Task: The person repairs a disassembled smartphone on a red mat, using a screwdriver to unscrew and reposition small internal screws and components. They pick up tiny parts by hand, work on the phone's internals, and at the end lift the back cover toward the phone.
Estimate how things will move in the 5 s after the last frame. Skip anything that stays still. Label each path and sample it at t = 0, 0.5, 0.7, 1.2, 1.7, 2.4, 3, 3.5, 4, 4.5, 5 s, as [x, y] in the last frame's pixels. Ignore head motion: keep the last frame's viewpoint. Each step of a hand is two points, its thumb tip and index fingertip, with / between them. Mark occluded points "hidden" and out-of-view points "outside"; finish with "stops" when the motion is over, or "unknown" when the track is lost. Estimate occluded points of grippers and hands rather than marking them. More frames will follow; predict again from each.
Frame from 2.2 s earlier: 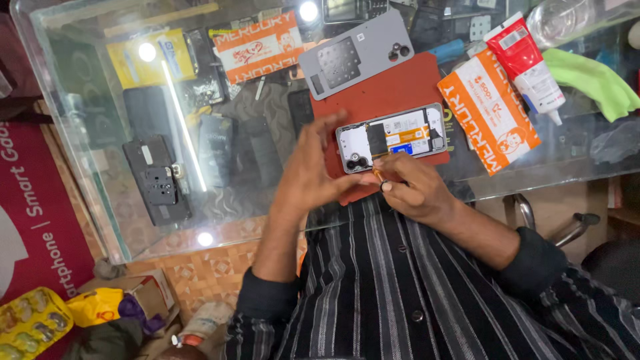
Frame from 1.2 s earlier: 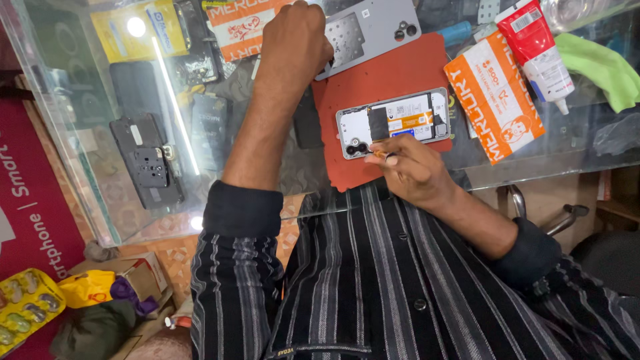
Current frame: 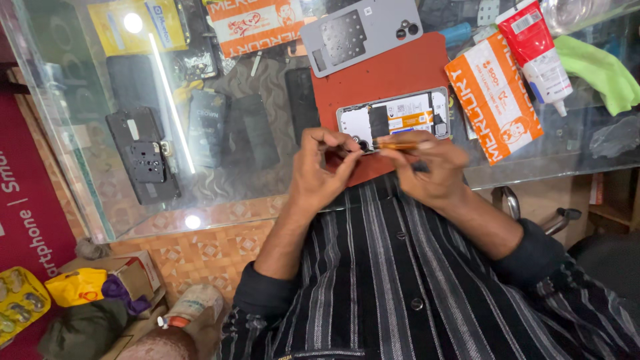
orange precision screwdriver: [399, 146] [405, 156] [408, 155] [395, 129] [392, 129] [384, 127] [379, 131] [380, 134] [383, 130] [385, 127] [409, 136]
left hand: [356, 152]/[332, 139] [367, 154]/[341, 145] [368, 152]/[340, 142] [362, 136]/[346, 119] [353, 139]/[347, 119] [377, 154]/[349, 114] [328, 104]/[321, 77] [317, 28]/[316, 27] [319, 33]/[313, 27] [318, 76]/[304, 66] [361, 133]/[337, 124]
right hand: [387, 151]/[410, 139] [392, 161]/[425, 154] [394, 161]/[423, 147] [388, 134]/[408, 133] [390, 131]/[407, 130] [365, 143]/[396, 126] [378, 138]/[389, 131] [369, 147]/[393, 137] [373, 135]/[392, 131] [378, 131]/[399, 118] [394, 137]/[443, 135]

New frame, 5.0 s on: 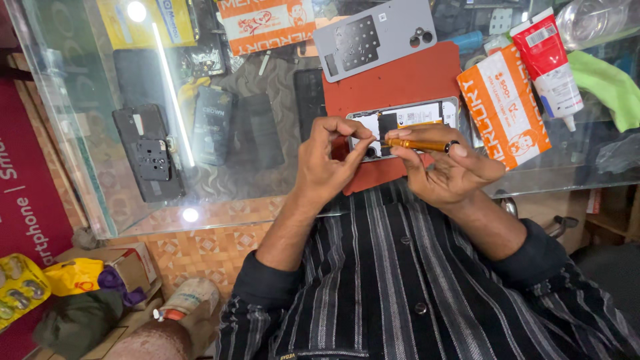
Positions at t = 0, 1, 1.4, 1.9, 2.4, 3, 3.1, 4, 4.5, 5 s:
orange precision screwdriver: [417, 145] [395, 113] [389, 112] [390, 109] [385, 114] [386, 112] [390, 115] [394, 139] [378, 140] [366, 124]
left hand: [367, 138]/[344, 128] [351, 126]/[357, 104] [355, 125]/[355, 105] [368, 125]/[347, 104] [334, 52]/[330, 52] [336, 55]/[323, 43] [332, 47]/[324, 42] [358, 142]/[331, 132] [355, 138]/[328, 131] [340, 132]/[326, 119]
right hand: [401, 144]/[452, 146] [394, 120]/[409, 116] [386, 122]/[405, 114] [378, 125]/[406, 111] [367, 130]/[394, 111] [384, 120]/[398, 106] [372, 119]/[400, 103] [378, 143]/[423, 128] [372, 144]/[395, 141] [371, 130]/[378, 121]

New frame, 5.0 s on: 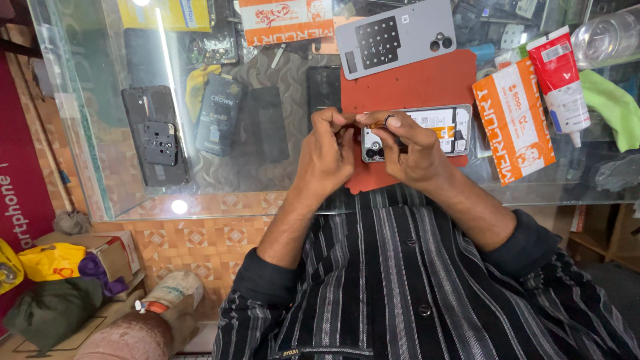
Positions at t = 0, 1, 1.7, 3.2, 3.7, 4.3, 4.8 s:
orange precision screwdriver: [378, 124] [366, 131] hidden [427, 126] [409, 145] [400, 152] [398, 153]
left hand: [348, 131]/[337, 117] [369, 148]/[337, 108] [356, 136]/[337, 96] [362, 146]/[342, 131] [369, 148]/[348, 134] stops
right hand: [380, 131]/[391, 122] [369, 137]/[376, 133] [361, 148]/[371, 136] [411, 134]/[467, 123] [393, 151]/[440, 135] [386, 157]/[428, 153] [384, 156]/[425, 155]

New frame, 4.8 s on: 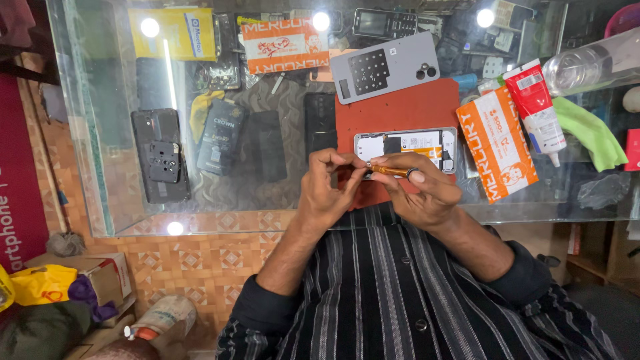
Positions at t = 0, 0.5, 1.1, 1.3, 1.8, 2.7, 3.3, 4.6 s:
orange precision screwdriver: [390, 171] [372, 165] [372, 167] [373, 168] [364, 170] [362, 174] [361, 175] hidden
left hand: [362, 168]/[340, 157] [345, 170]/[342, 152] [346, 170]/[342, 156] [347, 171]/[344, 156] [362, 180]/[344, 138] [361, 178]/[334, 143] [358, 179]/[333, 145] [333, 66]/[322, 65]
right hand: [377, 175]/[415, 172] [373, 172]/[382, 164] [373, 173]/[384, 168] [374, 173]/[385, 165] [363, 182]/[367, 175] [352, 179]/[354, 175] [347, 180]/[349, 176] [348, 178]/[343, 174]

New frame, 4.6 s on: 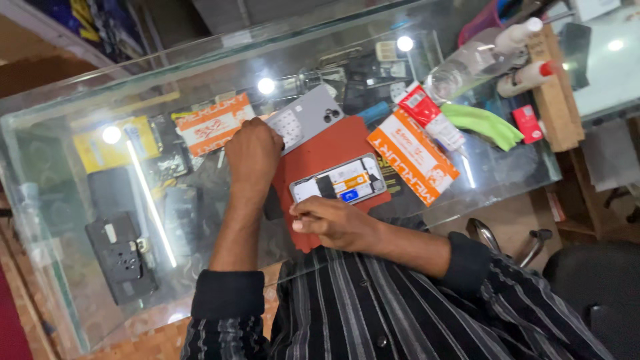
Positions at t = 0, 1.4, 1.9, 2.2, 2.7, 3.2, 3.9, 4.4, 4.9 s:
orange precision screwdriver: hidden [364, 217] [329, 206] [325, 213] [321, 219] [317, 223] [318, 223] [317, 226] [327, 216]
left hand: [269, 131]/[259, 133] [333, 225]/[312, 222] [307, 221]/[294, 208] [305, 231]/[294, 215] [313, 229]/[288, 210] [328, 222]/[285, 196] [328, 221]/[285, 198] [325, 223]/[281, 195] [285, 142]/[279, 142]
right hand: [309, 223]/[296, 222] [356, 223]/[385, 208] [333, 209]/[336, 200] [329, 220]/[330, 210] [322, 230]/[325, 218] [321, 236]/[312, 224] [316, 235]/[311, 228] [317, 234]/[313, 232] [331, 218]/[331, 209]

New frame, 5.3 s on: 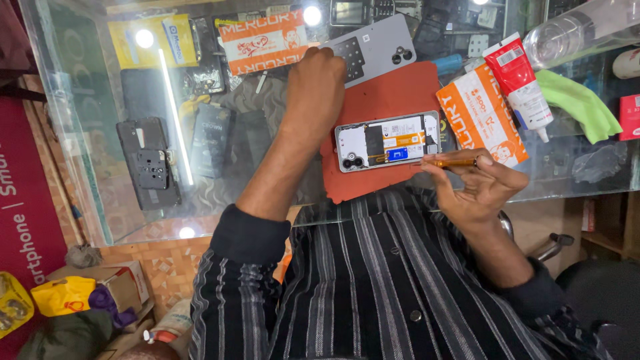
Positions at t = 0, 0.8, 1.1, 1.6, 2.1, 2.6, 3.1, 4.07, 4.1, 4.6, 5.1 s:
orange precision screwdriver: [452, 162] [417, 182] [423, 187] [414, 188] [381, 204] [406, 181] [392, 184] [401, 114] [402, 114] [432, 120] [414, 139]
left hand: [333, 75]/[334, 76] [362, 178]/[339, 169] [374, 181]/[345, 177] [368, 179]/[339, 173] [360, 175]/[334, 167] [360, 172]/[331, 163] [358, 171]/[333, 162] [351, 135]/[349, 127] [352, 134]/[349, 127] [355, 122]/[355, 112] [341, 138]/[327, 123]
right hand: [430, 165]/[481, 160] [396, 181]/[448, 184] [399, 188]/[447, 185] [395, 193]/[420, 177] [385, 220]/[368, 185] [389, 182]/[415, 178] [378, 183]/[407, 184] [392, 124]/[416, 105] [396, 124]/[422, 105] [421, 128]/[458, 113] [401, 147]/[440, 135]

